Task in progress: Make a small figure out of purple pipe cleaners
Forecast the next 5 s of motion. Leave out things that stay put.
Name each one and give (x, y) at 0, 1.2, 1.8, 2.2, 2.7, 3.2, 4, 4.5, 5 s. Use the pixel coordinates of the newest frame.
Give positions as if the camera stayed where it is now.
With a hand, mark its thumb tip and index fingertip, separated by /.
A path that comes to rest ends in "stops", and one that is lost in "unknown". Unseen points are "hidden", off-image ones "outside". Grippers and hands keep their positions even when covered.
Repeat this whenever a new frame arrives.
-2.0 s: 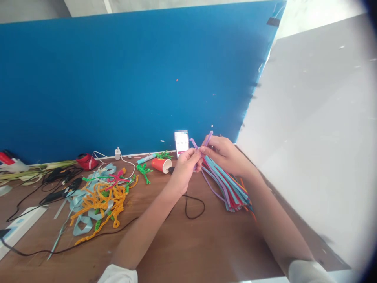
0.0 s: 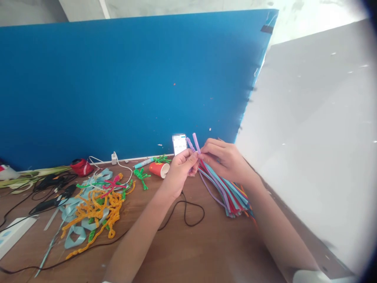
purple pipe cleaner figure: (197, 153) (202, 158) (201, 159) (202, 161) (203, 158) (203, 154) (204, 166) (205, 160) (202, 155)
left hand: (200, 152)/(197, 161) (204, 156)/(209, 167) (205, 156)/(206, 166) (207, 160)/(209, 170) (199, 162)/(203, 161) (206, 157)/(208, 164) (205, 157)/(210, 171) (206, 165)/(205, 171) (205, 158)/(207, 165)
right hand: (201, 156)/(202, 160) (209, 156)/(208, 159) (209, 157)/(206, 159) (209, 157)/(207, 162) (205, 156)/(210, 161) (214, 144)/(209, 150) (211, 159)/(206, 162) (204, 155)/(217, 165) (211, 147)/(209, 150)

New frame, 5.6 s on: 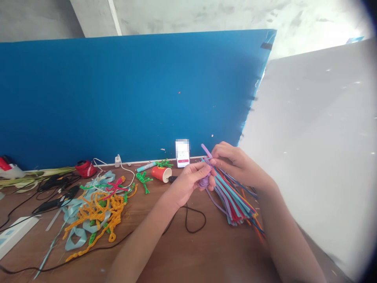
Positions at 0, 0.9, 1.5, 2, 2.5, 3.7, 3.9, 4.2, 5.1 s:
purple pipe cleaner figure: (207, 165) (206, 163) (207, 167) (205, 159) (196, 155) (203, 160) (206, 163) (204, 162) (196, 157)
left hand: (211, 165)/(214, 175) (209, 162)/(211, 172) (210, 163)/(212, 174) (203, 167)/(205, 167) (201, 156)/(202, 161) (207, 162)/(204, 162) (205, 168)/(207, 168) (198, 164)/(201, 164) (199, 155)/(196, 166)
right hand: (211, 161)/(215, 168) (212, 154)/(209, 154) (213, 165)/(212, 170) (206, 163)/(213, 172) (207, 154)/(203, 148) (208, 158)/(207, 165) (206, 158)/(211, 170) (200, 154)/(207, 168) (202, 160)/(198, 159)

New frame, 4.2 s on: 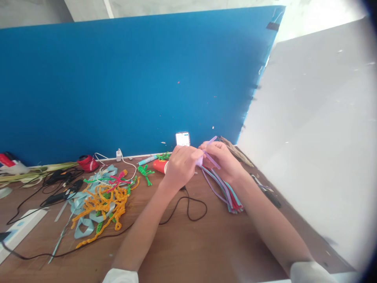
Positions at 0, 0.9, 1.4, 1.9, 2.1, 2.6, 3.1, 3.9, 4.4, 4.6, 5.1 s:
purple pipe cleaner figure: (204, 153) (196, 148) (196, 149) (199, 150) (192, 145) (202, 151) (200, 148) (194, 147) (198, 147) stops
left hand: (199, 155)/(202, 156) (199, 146)/(196, 157) (195, 146)/(195, 156) (196, 153)/(198, 154) (192, 149)/(194, 150) (202, 148)/(199, 158) (201, 148)/(201, 154) (192, 144)/(194, 149) (197, 144)/(196, 154) (198, 146)/(195, 157) (200, 147)/(199, 153)
right hand: (201, 145)/(208, 158) (203, 152)/(199, 150) (200, 150)/(200, 155) (199, 150)/(205, 158) (203, 147)/(206, 152) (208, 151)/(202, 151) (204, 150)/(207, 156) (198, 147)/(200, 153) (204, 150)/(199, 146) (202, 153)/(198, 148) (200, 151)/(200, 154)

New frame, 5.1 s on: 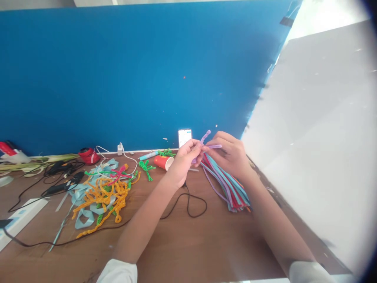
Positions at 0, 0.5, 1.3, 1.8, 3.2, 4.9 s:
purple pipe cleaner figure: (201, 146) (187, 135) (193, 142) (194, 142) (201, 145) (201, 146)
left hand: (205, 144)/(203, 150) (196, 138)/(190, 138) (196, 140)/(193, 142) (199, 140)/(198, 147) (206, 146)/(205, 147) unknown
right hand: (205, 148)/(205, 151) (207, 141)/(211, 152) (204, 149)/(196, 152) (206, 147)/(197, 146) (208, 145)/(207, 150) (208, 138)/(211, 146)

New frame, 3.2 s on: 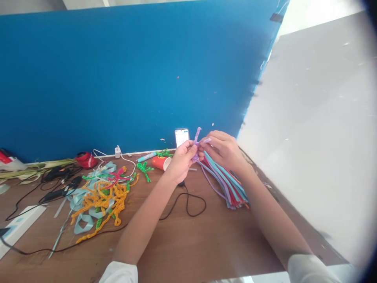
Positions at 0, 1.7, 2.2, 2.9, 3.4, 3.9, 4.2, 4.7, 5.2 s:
purple pipe cleaner figure: (197, 145) (196, 145) (197, 146) (197, 148) (190, 146) (189, 148) (189, 148) (189, 144) (191, 148)
right hand: (203, 144)/(202, 149) (202, 137)/(206, 145) (203, 138)/(209, 148) (200, 145)/(203, 154) (198, 146)/(196, 154) (199, 152)/(191, 153) (194, 156)/(193, 160) (197, 146)/(202, 156) (202, 150)/(194, 149)

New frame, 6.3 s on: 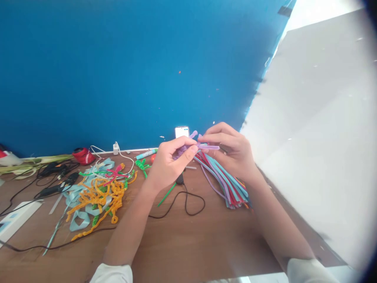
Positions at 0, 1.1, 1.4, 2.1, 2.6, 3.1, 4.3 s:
purple pipe cleaner figure: (194, 145) (194, 148) (187, 139) (195, 145) (196, 140) (190, 138) (196, 142)
left hand: (198, 147)/(198, 153) (197, 153)/(196, 159) (188, 140)/(187, 148) (201, 148)/(197, 155) (197, 151)/(196, 156) (190, 138)/(190, 146) (201, 145)/(196, 155)
right hand: (204, 149)/(197, 142) (198, 144)/(205, 161) (199, 142)/(200, 151) (200, 153)/(194, 149) (200, 144)/(205, 154) (205, 140)/(206, 130) (200, 144)/(201, 149)

